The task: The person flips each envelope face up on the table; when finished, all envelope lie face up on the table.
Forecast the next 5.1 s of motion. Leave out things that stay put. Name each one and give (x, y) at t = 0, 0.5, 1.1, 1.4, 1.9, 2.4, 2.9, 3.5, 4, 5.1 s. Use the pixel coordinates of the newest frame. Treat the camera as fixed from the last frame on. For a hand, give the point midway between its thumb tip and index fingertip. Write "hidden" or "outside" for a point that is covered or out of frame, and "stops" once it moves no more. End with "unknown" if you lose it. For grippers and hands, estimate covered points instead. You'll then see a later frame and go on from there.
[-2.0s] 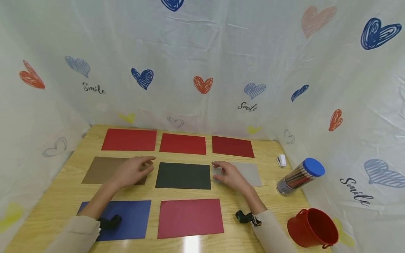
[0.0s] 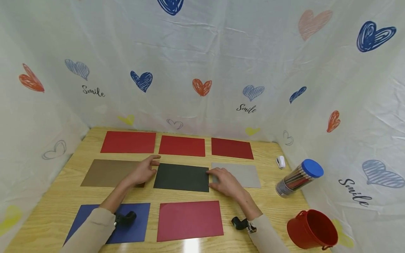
dark green envelope with gold emblem: (182, 177) (182, 177) (183, 175) (183, 176) (184, 177) (181, 176) (183, 167) (182, 170) (183, 171) (181, 174)
left hand: (155, 164) (153, 163) (155, 167) (155, 171) (155, 173) (151, 173) (150, 169) (152, 172) (153, 175) (156, 169)
right hand: (205, 180) (206, 180) (206, 182) (207, 184) (207, 184) (207, 181) (210, 170) (206, 173) (204, 176) (205, 170)

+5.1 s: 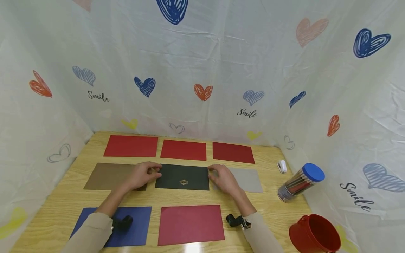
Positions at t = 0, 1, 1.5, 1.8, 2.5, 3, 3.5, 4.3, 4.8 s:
bright red envelope: (184, 150) (184, 150) (185, 149) (186, 146) (188, 140) (188, 138) (188, 142) (188, 147) (188, 149)
left hand: (158, 173) (158, 151) (158, 149) (158, 147) (160, 142) (159, 141) (159, 141) (160, 144) (163, 150)
right hand: (206, 174) (205, 152) (206, 151) (209, 149) (211, 144) (212, 143) (212, 144) (210, 148) (206, 153)

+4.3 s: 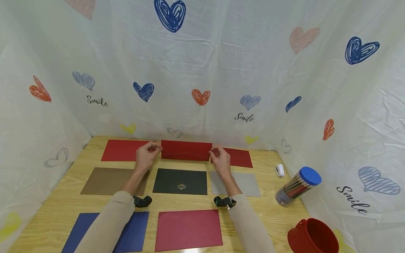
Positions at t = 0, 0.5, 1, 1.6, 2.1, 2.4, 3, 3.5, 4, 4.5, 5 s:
left hand: (158, 148) (161, 154) (160, 155) (161, 159) (161, 158) (161, 158) (158, 156) (145, 160) (97, 170) (79, 180) (81, 180)
right hand: (208, 152) (204, 157) (202, 159) (201, 163) (201, 163) (201, 162) (199, 159) (182, 166) (152, 181) (141, 186) (140, 187)

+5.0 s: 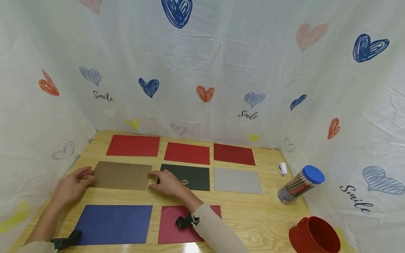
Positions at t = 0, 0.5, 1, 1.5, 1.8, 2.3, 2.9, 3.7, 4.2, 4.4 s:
right hand: (144, 182) (144, 183) (144, 182) (146, 182) (145, 182) (144, 180) (144, 176) stops

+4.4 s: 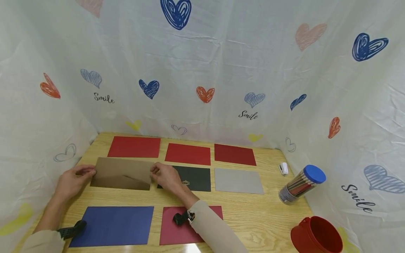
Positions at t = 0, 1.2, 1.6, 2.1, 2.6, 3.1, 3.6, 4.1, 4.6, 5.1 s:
left hand: (90, 171) (91, 176) (90, 171) (99, 158) (104, 155) (104, 155) (101, 153) (95, 145) (92, 144) (97, 145)
right hand: (147, 175) (146, 180) (146, 178) (153, 163) (153, 159) (152, 158) (152, 154) (152, 148) stops

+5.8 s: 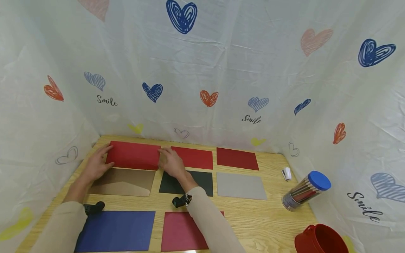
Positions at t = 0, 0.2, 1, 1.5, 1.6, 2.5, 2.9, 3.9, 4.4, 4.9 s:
left hand: (108, 155) (109, 156) (108, 160) (108, 159) (109, 158) (156, 166) (171, 166) (213, 164) (217, 163) (216, 162)
right hand: (155, 157) (155, 159) (154, 162) (154, 159) (154, 159) (194, 168) (204, 169) (256, 164) stops

